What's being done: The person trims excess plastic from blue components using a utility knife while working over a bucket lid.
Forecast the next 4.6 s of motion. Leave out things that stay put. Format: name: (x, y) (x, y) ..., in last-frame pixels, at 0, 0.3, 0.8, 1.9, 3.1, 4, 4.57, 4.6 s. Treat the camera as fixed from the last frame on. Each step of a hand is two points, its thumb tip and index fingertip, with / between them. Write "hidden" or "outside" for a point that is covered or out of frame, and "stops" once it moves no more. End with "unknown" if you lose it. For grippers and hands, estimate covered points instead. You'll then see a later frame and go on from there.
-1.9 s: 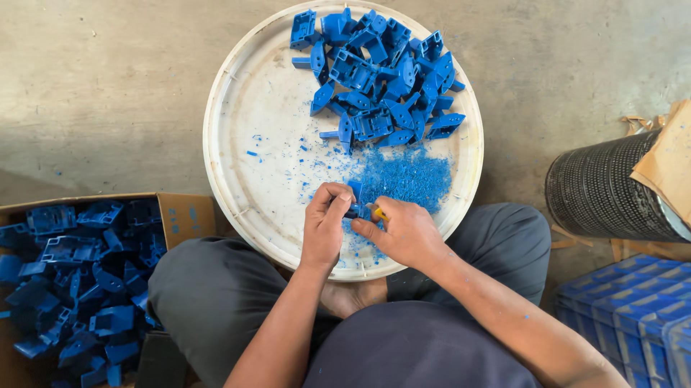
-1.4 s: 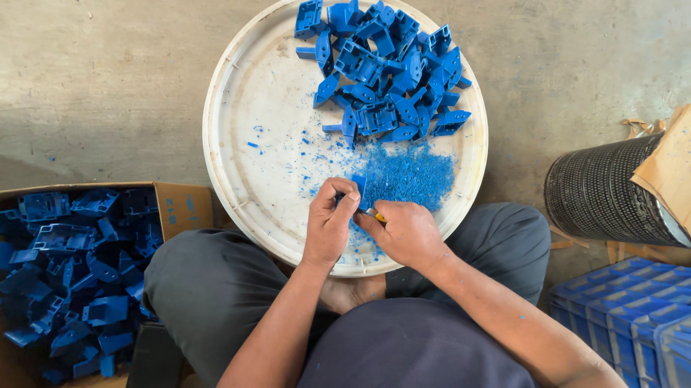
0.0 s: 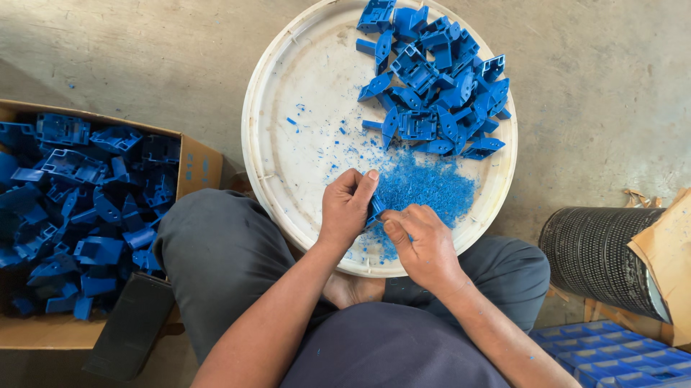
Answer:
yellow-handled utility knife: (384, 219) (385, 220) hidden (401, 216) (391, 225) (390, 222) (388, 232) (388, 233)
left hand: (374, 174)/(365, 198) (374, 174)/(365, 199) (374, 174)/(365, 200) (389, 184)/(381, 203) (384, 179)/(376, 201) (377, 174)/(372, 196) (368, 172)/(368, 192) (366, 171)/(367, 192)
right hand: (385, 224)/(382, 218) (383, 226)/(383, 217) (389, 214)/(385, 212) (369, 240)/(399, 220) (364, 243)/(392, 229) (361, 239)/(392, 228) (361, 236)/(395, 240) (360, 235)/(394, 240)

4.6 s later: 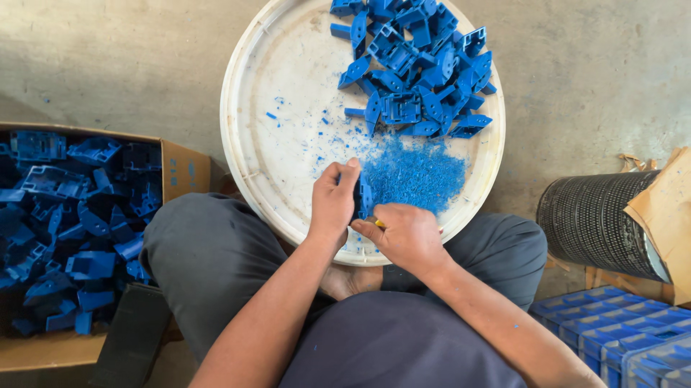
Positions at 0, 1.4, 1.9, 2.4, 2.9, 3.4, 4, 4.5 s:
blue plastic component: (363, 198) (365, 210) (367, 213) (365, 204) stops
yellow-handled utility knife: (380, 223) (375, 191) (380, 196) (383, 203) (387, 212) (384, 213) (383, 225) (396, 220)
left hand: (354, 163)/(356, 183) (362, 169)/(360, 188) (368, 174)/(364, 192) (358, 167)/(356, 186) (356, 170)/(354, 184) (359, 170)/(356, 185) (371, 176)/(363, 190) (367, 174)/(361, 187)
right hand: (351, 228)/(387, 230) (379, 189)/(392, 192) (385, 195)/(393, 198) (374, 233)/(386, 233) (359, 229)/(381, 211) (359, 229)/(381, 212) (358, 234)/(383, 231) (369, 230)/(385, 227)

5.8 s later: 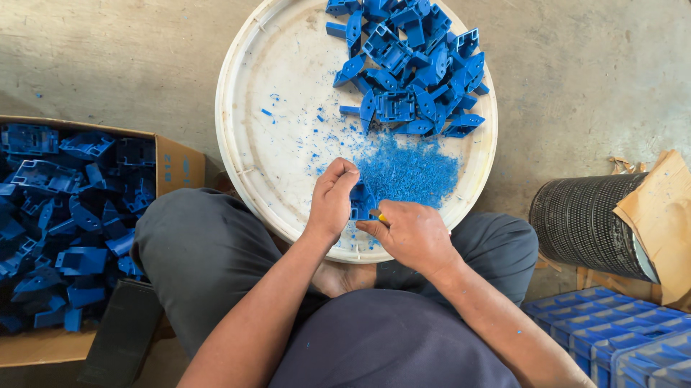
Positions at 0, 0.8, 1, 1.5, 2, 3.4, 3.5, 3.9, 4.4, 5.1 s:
blue plastic component: (361, 200) (373, 201) (373, 199) (376, 210) (372, 209) (369, 207) (369, 207) (370, 205) (365, 199) (368, 204)
yellow-handled utility knife: (382, 218) (402, 198) (398, 200) (391, 200) (390, 201) (380, 221) (380, 222) (397, 207) (397, 216) (406, 201)
left hand: (353, 175)/(356, 181) (366, 177)/(354, 174) (369, 176)/(369, 176) (368, 183)/(365, 185) (368, 182)/(361, 188) (364, 181)/(353, 188) (363, 180)/(353, 189) (361, 177)/(356, 180) (355, 175)/(348, 180) (361, 175)/(367, 194)
right hand: (359, 227)/(385, 225) (385, 199)/(390, 205) (376, 208)/(387, 204) (360, 241)/(384, 199) (360, 242)/(387, 202) (355, 232)/(392, 232) (356, 231)/(391, 234) (360, 225)/(382, 191) (368, 220)/(380, 201) (377, 209)/(386, 187)

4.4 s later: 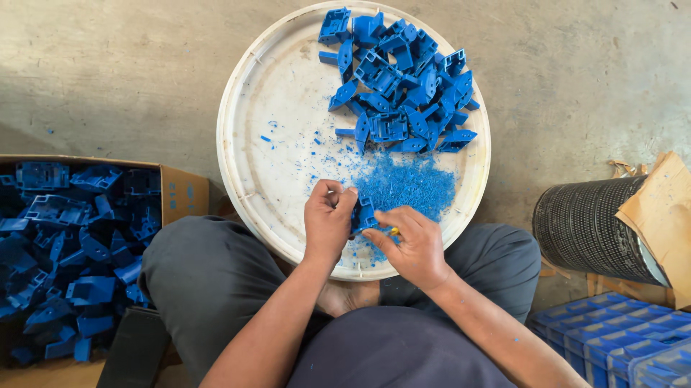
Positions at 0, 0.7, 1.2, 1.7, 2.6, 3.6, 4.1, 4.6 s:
yellow-handled utility knife: (394, 231) (402, 215) (387, 217) (383, 225) (387, 228) (383, 222) (375, 230) (388, 222)
left hand: (352, 191)/(345, 196) (356, 192)/(364, 209) (357, 193)/(360, 213) (358, 198)/(362, 215) (353, 195)/(355, 217) (357, 193)/(357, 215) (353, 192)/(353, 214) (353, 199)/(353, 202)
right hand: (366, 236)/(377, 216) (373, 224)/(382, 202) (359, 238)/(385, 220) (358, 238)/(387, 232) (361, 240)/(386, 232) (361, 236)/(386, 227) (357, 233)/(380, 240) (363, 232)/(379, 223)

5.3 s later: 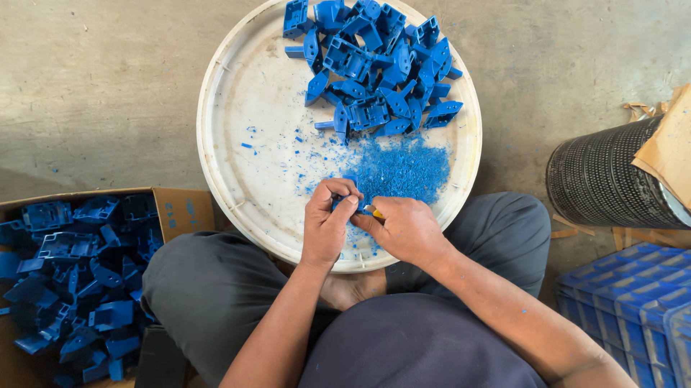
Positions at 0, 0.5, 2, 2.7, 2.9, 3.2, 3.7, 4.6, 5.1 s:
blue plastic component: (348, 194) (348, 208) (361, 220) (362, 222) (362, 221) (360, 219) stops
left hand: (354, 201)/(348, 198) (352, 189)/(355, 199) (356, 188)/(356, 208) (358, 187)/(357, 207) (359, 187)/(358, 207) (355, 186)/(354, 208) (354, 183)/(353, 206) stops
right hand: (355, 221)/(380, 222) (358, 233)/(380, 208) (355, 254)/(380, 216) (352, 256)/(381, 217) (352, 251)/(381, 219) (351, 249)/(380, 223) (351, 246)/(378, 219) (349, 244)/(380, 228) (349, 249)/(375, 216)

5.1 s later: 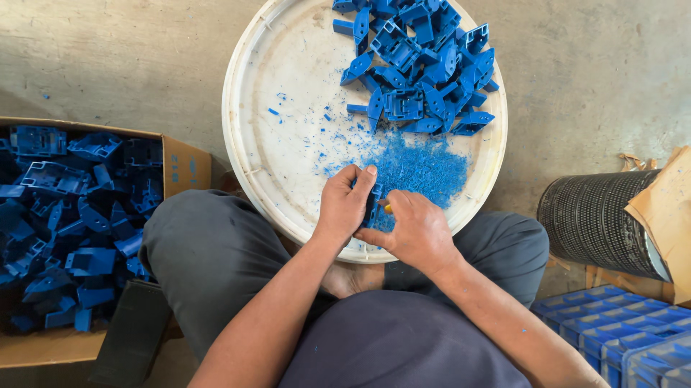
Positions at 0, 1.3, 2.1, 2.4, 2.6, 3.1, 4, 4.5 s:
blue plastic component: (371, 204) (369, 200) (365, 188) (367, 188) (367, 187) (371, 201) stops
yellow-handled utility knife: (388, 208) (383, 217) (392, 203) (390, 206) (389, 209) (394, 182) (408, 218) (397, 206)
left hand: (372, 169)/(366, 193) (366, 167)/(363, 191) (345, 163)/(351, 168) (347, 163)/(354, 168) (348, 163)/(354, 168) (363, 164)/(371, 181) (360, 160)/(362, 179) (372, 165)/(366, 179)
right hand: (358, 236)/(389, 209) (355, 233)/(386, 221) (367, 213)/(388, 213) (367, 209)/(388, 214) (367, 207)/(387, 218) (400, 182)/(408, 185) (384, 227)/(396, 209) (369, 224)/(391, 202)

